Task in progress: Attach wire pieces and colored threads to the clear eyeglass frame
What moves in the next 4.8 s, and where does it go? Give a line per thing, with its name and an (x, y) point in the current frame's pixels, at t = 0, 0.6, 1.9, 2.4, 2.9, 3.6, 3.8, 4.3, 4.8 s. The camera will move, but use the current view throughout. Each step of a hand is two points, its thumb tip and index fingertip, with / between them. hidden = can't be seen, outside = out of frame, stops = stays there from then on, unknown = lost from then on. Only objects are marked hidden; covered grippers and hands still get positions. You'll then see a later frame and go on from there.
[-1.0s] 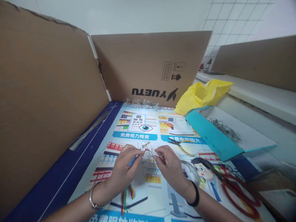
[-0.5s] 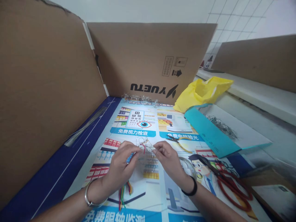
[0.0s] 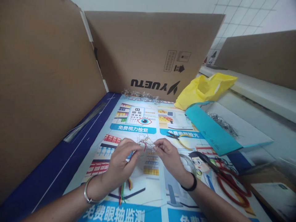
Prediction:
clear wire frame with red and blue threads: (147, 145) (147, 146) (143, 151) (141, 153) (145, 153) (148, 147) (152, 145) (158, 138) (151, 137)
left hand: (139, 151)/(145, 150) (139, 151)/(146, 150) (135, 144)/(139, 145) (134, 146)/(139, 146) (137, 150)/(142, 150) (138, 145)/(142, 145) (144, 144)/(147, 145) (157, 141)/(156, 140) (148, 140)/(148, 139)
right hand: (154, 147)/(155, 145) (154, 147)/(155, 146) (155, 147)/(155, 145) (148, 162)/(147, 164) (152, 162)/(150, 162) (156, 147)/(153, 149) (158, 143)/(156, 146) (161, 138)/(157, 140) (156, 143)/(150, 141)

